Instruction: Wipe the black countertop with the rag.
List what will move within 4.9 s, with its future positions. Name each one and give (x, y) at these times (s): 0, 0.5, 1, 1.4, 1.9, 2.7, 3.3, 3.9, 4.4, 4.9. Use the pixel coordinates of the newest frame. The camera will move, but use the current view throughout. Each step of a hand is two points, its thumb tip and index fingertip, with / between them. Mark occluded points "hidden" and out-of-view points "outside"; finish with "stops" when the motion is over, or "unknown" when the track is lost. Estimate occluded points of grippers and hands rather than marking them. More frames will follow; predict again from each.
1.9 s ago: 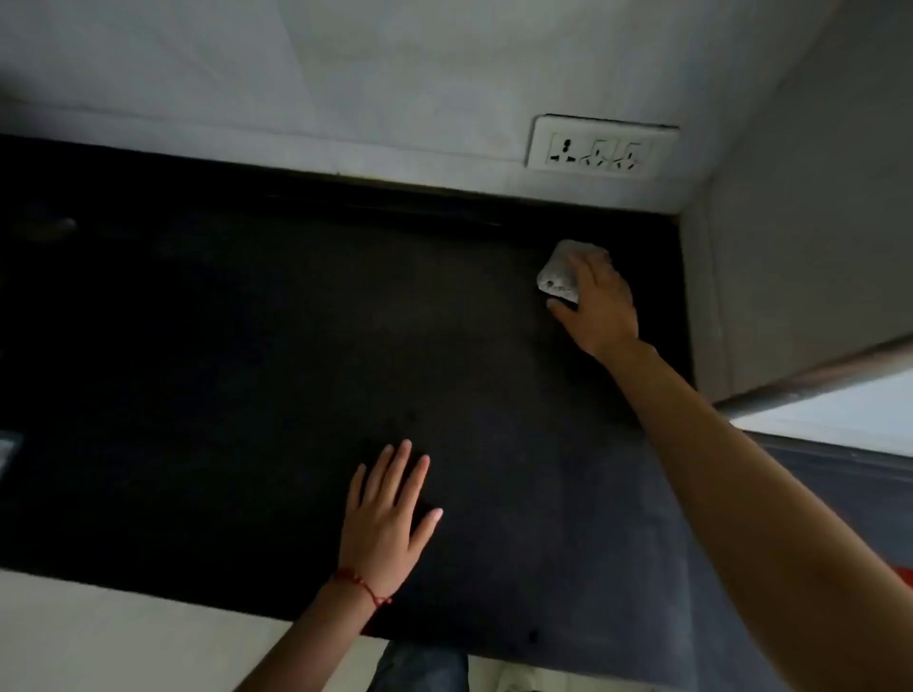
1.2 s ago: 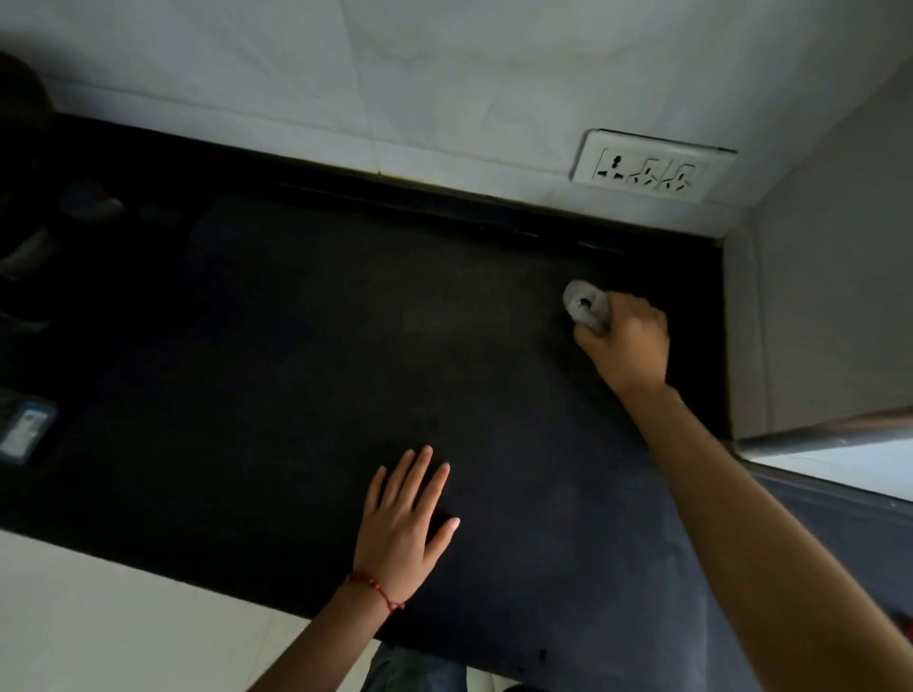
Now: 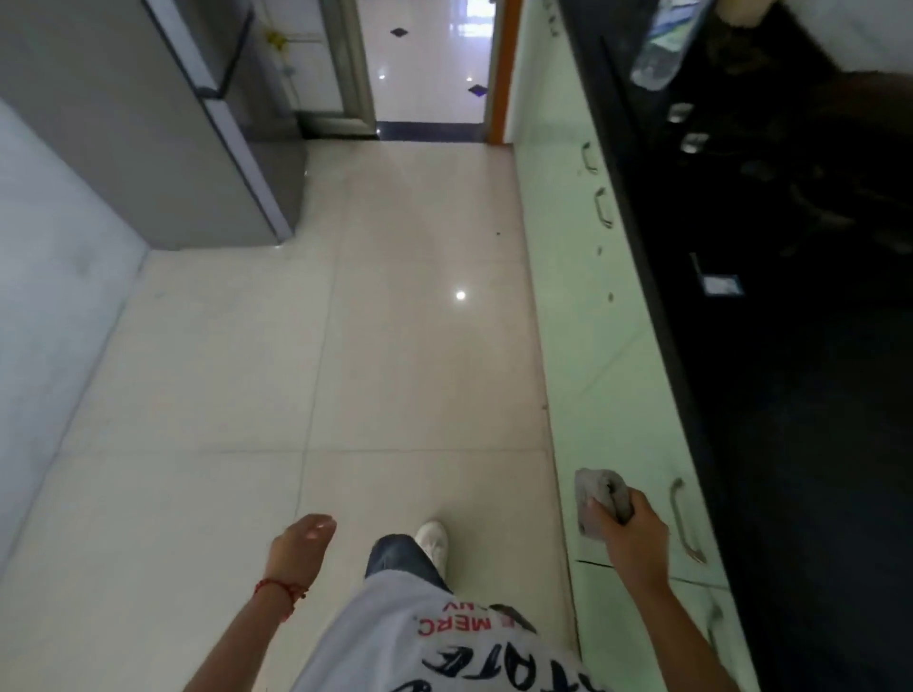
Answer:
gray rag: (601, 498) (552, 375) (504, 207) (474, 125) (491, 79) outside outside (652, 6) (666, 4) outside
left hand: (331, 528)/(332, 527) (367, 340)/(372, 348) (339, 243)/(343, 254) (332, 145)/(334, 157) (379, 54)/(379, 66) outside outside outside outside outside
right hand: (591, 502)/(609, 515) (543, 377)/(556, 379) (498, 212)/(508, 209) (469, 127)/(476, 128) (485, 76)/(493, 82) outside outside (638, 10)/(660, 4) (650, 10)/(673, 2) outside

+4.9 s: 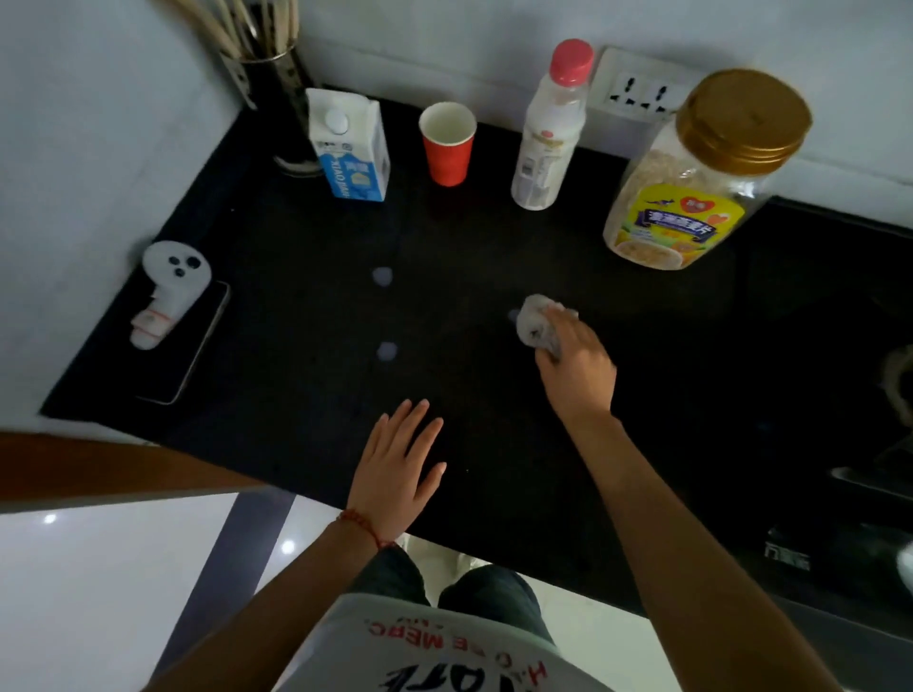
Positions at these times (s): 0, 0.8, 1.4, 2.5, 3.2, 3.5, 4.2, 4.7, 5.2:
gray rag: (542, 322) (484, 322) (399, 345) (355, 303) (339, 313) (358, 276) (429, 301) (404, 375) (462, 385)
left hand: (440, 461)/(436, 420) (399, 444)/(393, 416) (325, 418)/(323, 399) (316, 425)/(308, 389) (317, 426)/(311, 389) (316, 427)/(310, 391) (316, 427)/(310, 391) (315, 427)/(312, 395) (322, 418)/(330, 396)
right hand: (544, 352)/(547, 307) (496, 349)/(486, 305) (405, 374)/(392, 331) (365, 328)/(354, 288) (355, 338)/(337, 300) (366, 303)/(360, 270) (430, 338)/(432, 301) (415, 398)/(408, 364) (465, 421)/(466, 378)

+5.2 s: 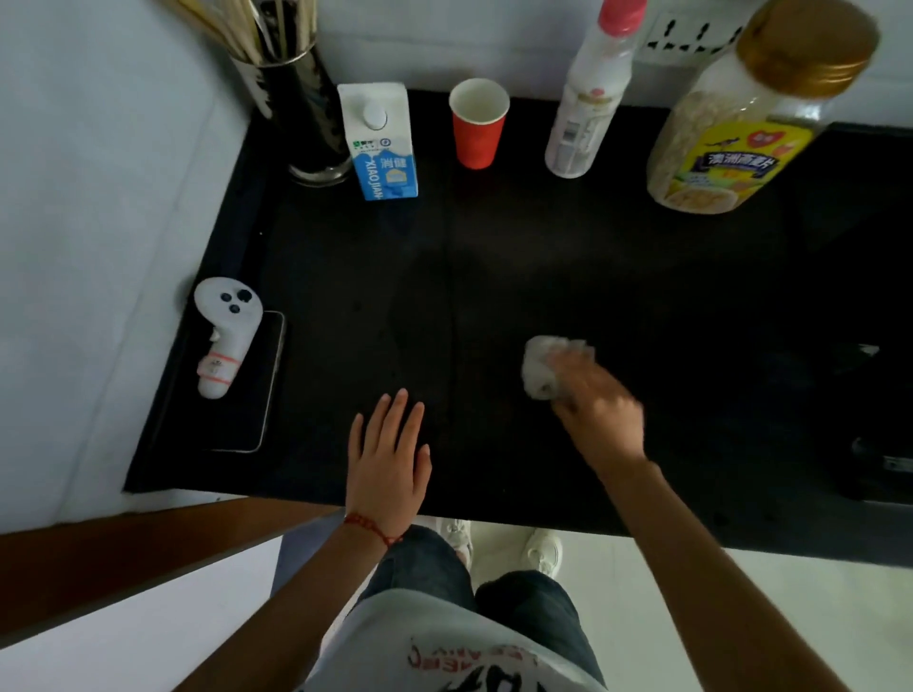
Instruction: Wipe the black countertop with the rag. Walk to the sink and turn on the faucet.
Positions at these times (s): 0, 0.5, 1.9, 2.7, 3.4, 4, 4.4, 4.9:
gray rag: (551, 367) (657, 452) outside outside outside outside outside outside
left hand: (422, 430)/(413, 407) (484, 455)/(475, 424) outside outside outside outside outside outside
right hand: (561, 402)/(556, 358) (651, 486)/(666, 441) outside outside outside outside outside outside

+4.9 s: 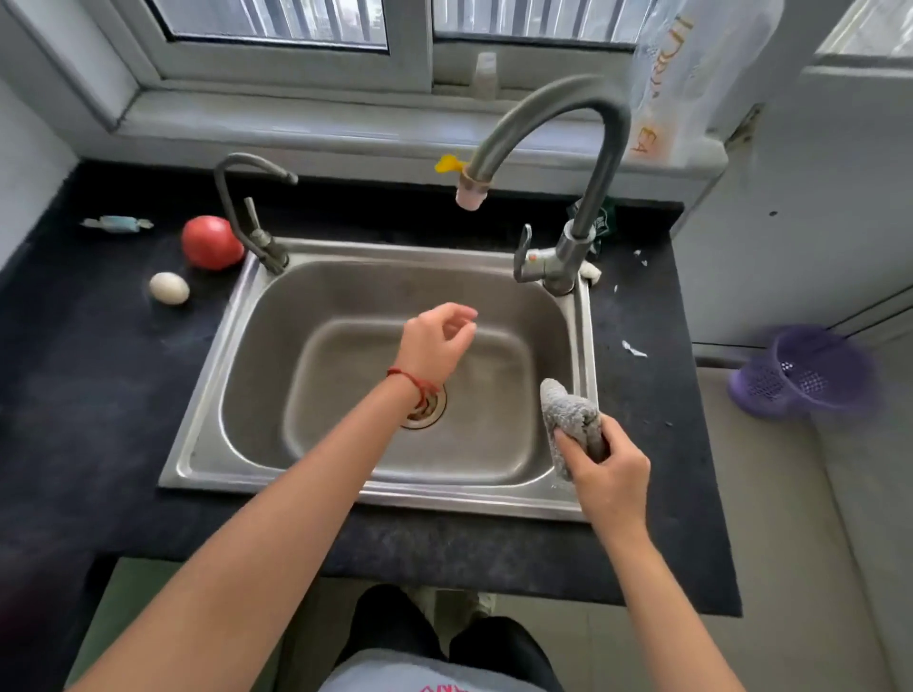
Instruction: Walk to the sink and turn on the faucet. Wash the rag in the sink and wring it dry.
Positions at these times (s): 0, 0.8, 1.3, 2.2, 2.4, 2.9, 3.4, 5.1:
gray rag: (571, 422) (560, 388) (528, 356) (432, 344) (439, 353) (435, 359) stops
left hand: (469, 328)/(474, 321) (522, 243)/(519, 238) (491, 266)/(482, 237) (428, 339)/(421, 337) (420, 354)/(416, 349) (414, 345)/(420, 341) (433, 348)/(433, 334) (400, 340)/(420, 352)
right hand: (557, 431)/(566, 418) (546, 398)/(553, 377) (515, 365)/(522, 352) (433, 334)/(439, 349) (441, 340)/(447, 342) (444, 366)/(448, 354) (462, 350)/(455, 365) (431, 340)/(434, 335)

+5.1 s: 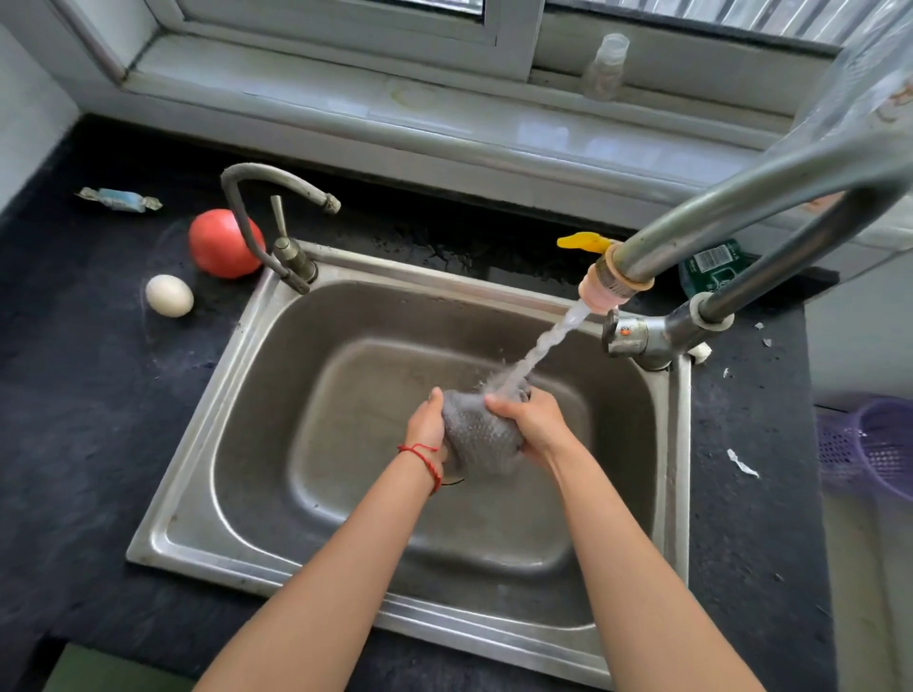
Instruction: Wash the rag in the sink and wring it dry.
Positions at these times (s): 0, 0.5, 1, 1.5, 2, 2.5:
gray rag: (484, 427) (498, 424) (502, 432) (487, 423) (490, 439) (493, 454)
right hand: (482, 404)/(484, 395) (513, 354)/(515, 392) (536, 392)/(528, 418) (488, 411)/(488, 413) unknown

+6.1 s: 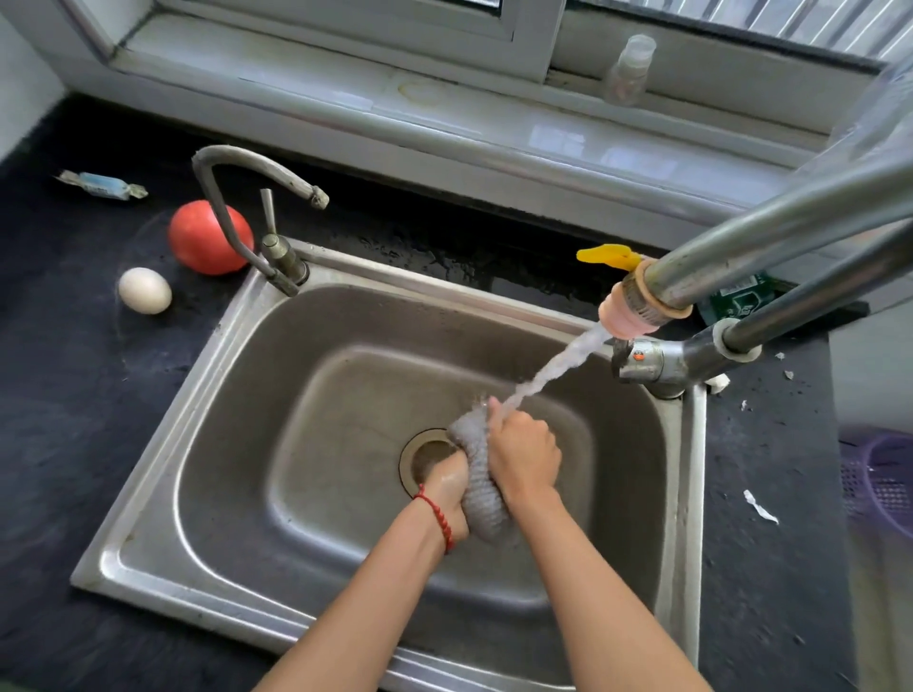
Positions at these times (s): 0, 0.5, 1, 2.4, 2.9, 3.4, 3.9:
gray rag: (479, 469) (476, 433) (450, 425) (492, 444) (478, 435) (511, 443) (506, 424)
right hand: (500, 392)/(504, 418) (488, 404)/(468, 423) (469, 416)/(470, 445) (646, 370)/(644, 382) (509, 411)/(501, 415) (497, 428)/(492, 429) (529, 430)/(543, 454)

